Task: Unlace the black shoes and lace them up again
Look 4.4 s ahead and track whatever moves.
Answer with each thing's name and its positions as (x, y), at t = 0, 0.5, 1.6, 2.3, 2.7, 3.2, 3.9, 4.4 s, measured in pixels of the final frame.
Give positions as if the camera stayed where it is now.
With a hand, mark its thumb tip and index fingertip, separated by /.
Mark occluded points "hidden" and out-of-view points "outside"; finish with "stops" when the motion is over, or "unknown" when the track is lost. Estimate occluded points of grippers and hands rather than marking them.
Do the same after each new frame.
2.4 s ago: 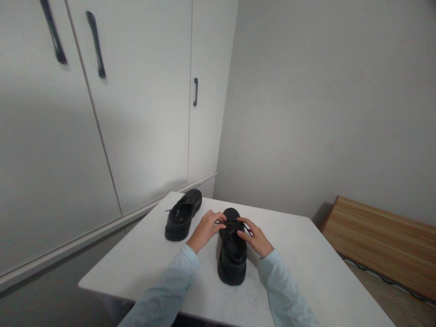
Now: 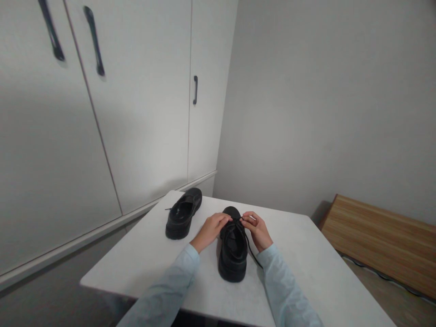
right hand: (242, 222)/(244, 216) (245, 220)/(247, 217) (245, 219)/(245, 218) (250, 221)/(253, 221) (261, 216)/(263, 217) (261, 215)/(262, 215) (238, 236)/(237, 218) (239, 235)/(238, 218)

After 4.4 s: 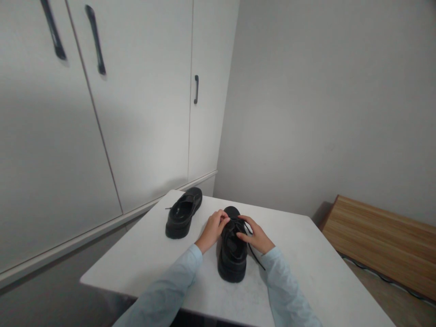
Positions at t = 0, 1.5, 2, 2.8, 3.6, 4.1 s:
left hand: (228, 219)/(228, 220) (226, 223)/(226, 220) (218, 219)/(220, 218) (213, 208)/(216, 220) (225, 221)/(231, 219) (228, 224)/(233, 219)
right hand: (239, 235)/(238, 217) (239, 234)/(238, 218) (239, 233)/(238, 217) (239, 234)/(238, 218) (245, 222)/(243, 224) (241, 221)/(243, 223)

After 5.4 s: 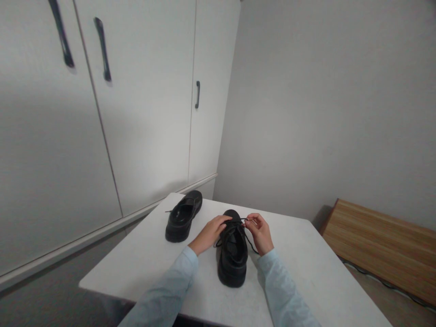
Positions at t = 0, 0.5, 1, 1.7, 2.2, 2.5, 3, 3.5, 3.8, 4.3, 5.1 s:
left hand: (227, 225)/(234, 219) (228, 225)/(233, 220) (225, 227)/(222, 230) (226, 224)/(223, 229) (230, 228)/(230, 233) (227, 226)/(233, 221) (227, 226)/(232, 220) (226, 224)/(229, 220) (225, 223)/(228, 222) (227, 222)/(227, 223) (227, 218)/(224, 214)
right hand: (247, 221)/(249, 218) (247, 222)/(249, 219) (247, 224)/(246, 221) (245, 227)/(247, 229) (249, 223)/(250, 226) (263, 217)/(262, 221) (268, 214)/(267, 215) (266, 216)/(266, 217) (247, 227)/(247, 219) (239, 234)/(241, 219) (239, 234)/(240, 220)

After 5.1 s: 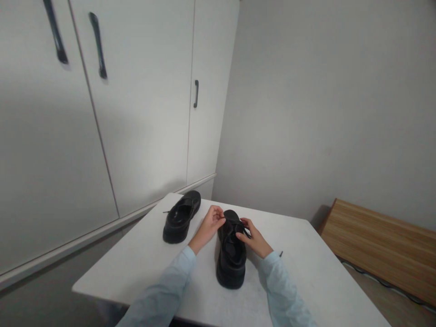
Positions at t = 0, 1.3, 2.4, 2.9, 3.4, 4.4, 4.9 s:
black shoelace: (232, 223) (224, 214) (243, 225) (247, 226) (240, 226) (225, 219) (222, 217)
left hand: (226, 219)/(222, 214) (208, 207)/(208, 210) (223, 223)/(226, 219) (222, 222)/(224, 220) (222, 220)/(223, 220) (217, 215)/(218, 216) (216, 218)/(216, 220)
right hand: (237, 235)/(239, 220) (238, 234)/(239, 218) (266, 215)/(264, 214) (273, 216)/(272, 214) (239, 232)/(242, 215) stops

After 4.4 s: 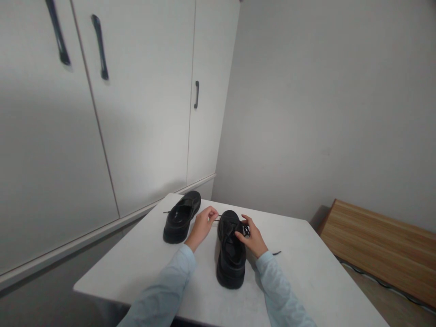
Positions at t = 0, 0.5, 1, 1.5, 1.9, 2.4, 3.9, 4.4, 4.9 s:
black shoelace: (225, 219) (222, 217) (214, 207) (206, 231) (216, 224) (215, 229) (217, 207) (205, 213) (198, 210)
black leather shoe: (181, 216) (181, 216) (181, 216) (181, 216) (181, 216) (181, 216) (181, 216) (178, 216) (171, 215)
left hand: (217, 215)/(218, 217) (216, 219)/(216, 221) (202, 206)/(204, 207) (193, 213)/(194, 217) (227, 232)/(224, 217) (221, 222)/(217, 230) (217, 211)/(221, 208) (203, 215)/(209, 214) (200, 213)/(202, 214)

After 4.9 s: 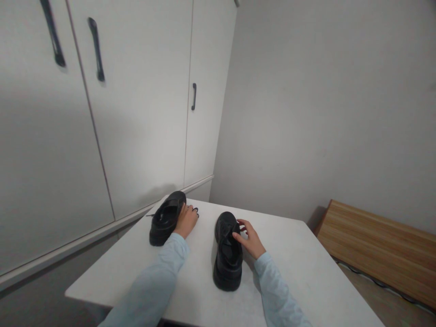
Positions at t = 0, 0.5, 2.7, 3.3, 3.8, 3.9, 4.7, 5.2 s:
gray insole: hidden hidden hidden (233, 239) (235, 245) (234, 250) (226, 263) (196, 263)
left hand: (197, 215)/(199, 216) (235, 241)/(238, 245) unknown

